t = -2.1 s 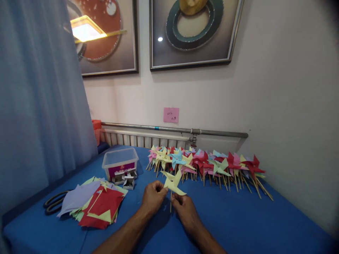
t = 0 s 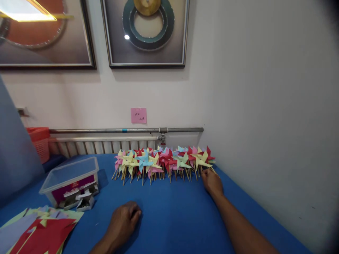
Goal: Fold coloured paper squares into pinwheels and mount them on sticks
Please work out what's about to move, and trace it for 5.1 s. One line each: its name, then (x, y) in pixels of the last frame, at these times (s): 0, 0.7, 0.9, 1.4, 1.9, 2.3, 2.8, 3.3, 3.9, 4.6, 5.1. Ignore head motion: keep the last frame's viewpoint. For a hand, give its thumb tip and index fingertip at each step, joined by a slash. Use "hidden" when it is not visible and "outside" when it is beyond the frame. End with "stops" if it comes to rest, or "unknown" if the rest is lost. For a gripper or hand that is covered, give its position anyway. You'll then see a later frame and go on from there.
red paper square for a pinwheel: (47, 238) (47, 238) (47, 238) (47, 238) (47, 238) (47, 238) (47, 238) (47, 238) (51, 235) (118, 190) (143, 193)
left hand: (138, 210)/(138, 216) (138, 209)/(139, 217) (138, 210)/(138, 217) (138, 210)/(139, 217) (137, 209)/(138, 213) (124, 215)/(125, 217) outside (49, 246)/(45, 234) (40, 252)/(48, 249) (113, 191)/(107, 197) (138, 188)/(137, 199)
right hand: (203, 171)/(201, 173) (205, 172)/(202, 173) (205, 172)/(203, 173) (205, 172)/(204, 173) (165, 194)/(166, 199) (119, 247)/outside (127, 232)/(129, 244) (131, 230)/(129, 241) (125, 234)/(128, 246) (141, 189)/(134, 195) (145, 187)/(145, 190)

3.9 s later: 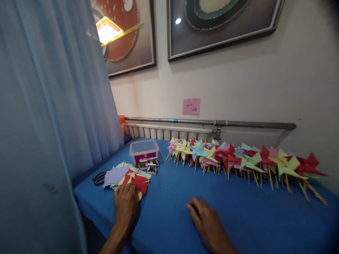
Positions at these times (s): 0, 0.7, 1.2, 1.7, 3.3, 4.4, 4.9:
red paper square for a pinwheel: (137, 182) (180, 169) (200, 179) (199, 182) (196, 182) (201, 181) (200, 182)
left hand: (135, 188)/(137, 189) (178, 168)/(172, 171) (197, 173)/(194, 182) (195, 180)/(192, 180) unknown
right hand: (187, 203)/(190, 212) (201, 174)/(191, 177) (204, 174)/(202, 178) (201, 177)/(199, 178) (200, 178)/(199, 185) (201, 177)/(200, 176) (200, 178)/(198, 179)

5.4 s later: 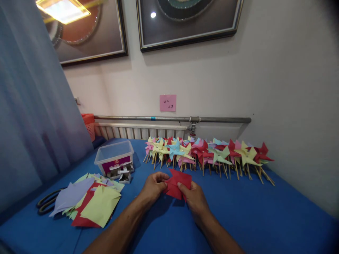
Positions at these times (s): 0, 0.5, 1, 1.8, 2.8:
red paper square for a pinwheel: (178, 184) (178, 184) (176, 186) (175, 192) (172, 191)
left hand: (169, 185)/(169, 179) (171, 180)/(168, 183) (169, 179)/(165, 182) (171, 191)/(171, 170) (168, 183)/(163, 185)
right hand: (177, 181)/(176, 182) (176, 182)/(175, 181) (175, 182)/(175, 181) (172, 187)/(171, 185) (186, 174)/(170, 185)

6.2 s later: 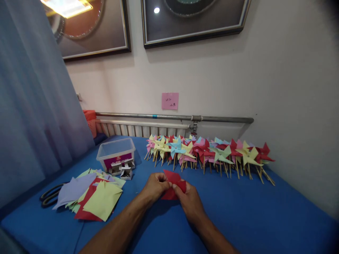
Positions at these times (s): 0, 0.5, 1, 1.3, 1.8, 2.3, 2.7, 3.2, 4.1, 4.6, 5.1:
left hand: (174, 184)/(166, 184) (174, 186)/(166, 185) (172, 186)/(166, 185) (172, 187)/(167, 186) (171, 188)/(167, 187) (174, 188)/(169, 187) (172, 186)/(167, 185) (172, 188)/(168, 187) (173, 188)/(169, 187) (175, 186)/(168, 187) (167, 179)/(162, 180)
right hand: (172, 182)/(171, 186) (181, 173)/(172, 177) (186, 171)/(172, 179) (179, 175)/(176, 180) (174, 180)/(176, 182) (172, 183)/(174, 179) (180, 174)/(177, 177) (174, 180)/(175, 180) (173, 185)/(174, 179) (172, 185)/(174, 179) (177, 180)/(175, 169)

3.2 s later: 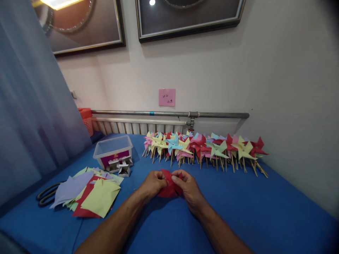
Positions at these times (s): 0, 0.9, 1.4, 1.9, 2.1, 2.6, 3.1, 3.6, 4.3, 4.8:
red paper square for a pinwheel: (169, 185) (170, 184) (170, 184) (166, 179) (163, 178) (166, 180) (167, 180) (169, 180) (163, 175) (163, 173)
left hand: (169, 183)/(166, 183) (170, 183)/(166, 182) (172, 181)/(166, 182) (164, 175)/(159, 175) (161, 175)/(156, 175) (166, 177)/(160, 178) (169, 176)/(162, 178) (171, 177)/(165, 179) (163, 171)/(158, 172) (165, 172)/(160, 173)
right hand: (171, 176)/(172, 175) (170, 181)/(171, 175) (169, 180)/(172, 175) (174, 175)/(172, 165) (175, 181)/(171, 162) (171, 179)/(170, 184) (170, 176)/(172, 181) (172, 175)/(175, 170) (168, 186)/(164, 170) (168, 181)/(166, 177)

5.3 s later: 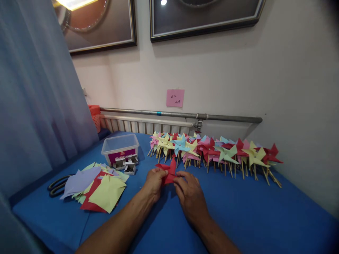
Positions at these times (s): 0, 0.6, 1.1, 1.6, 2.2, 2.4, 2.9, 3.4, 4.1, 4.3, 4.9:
red paper square for a pinwheel: (169, 174) (172, 174) (173, 175) (173, 174) (174, 174) (174, 174) (175, 175) (177, 180) (192, 173) (188, 174) (186, 175)
left hand: (170, 172)/(164, 173) (174, 174)/(169, 177) (174, 176)/(169, 178) (174, 175)/(170, 178) (174, 177)/(170, 178) (175, 177)/(171, 178) (177, 177)/(172, 179) (179, 180)/(173, 182) (154, 166)/(155, 169) (161, 174)/(162, 177) (130, 171)/(131, 173)
right hand: (176, 182)/(171, 181) (177, 177)/(177, 183) (179, 180)/(177, 184) (177, 178)/(175, 183) (177, 180)/(177, 187) (177, 180)/(178, 187) (177, 179)/(179, 183) (175, 177)/(176, 178) (192, 170)/(194, 174) (186, 172)/(188, 174) (183, 173)/(185, 175)

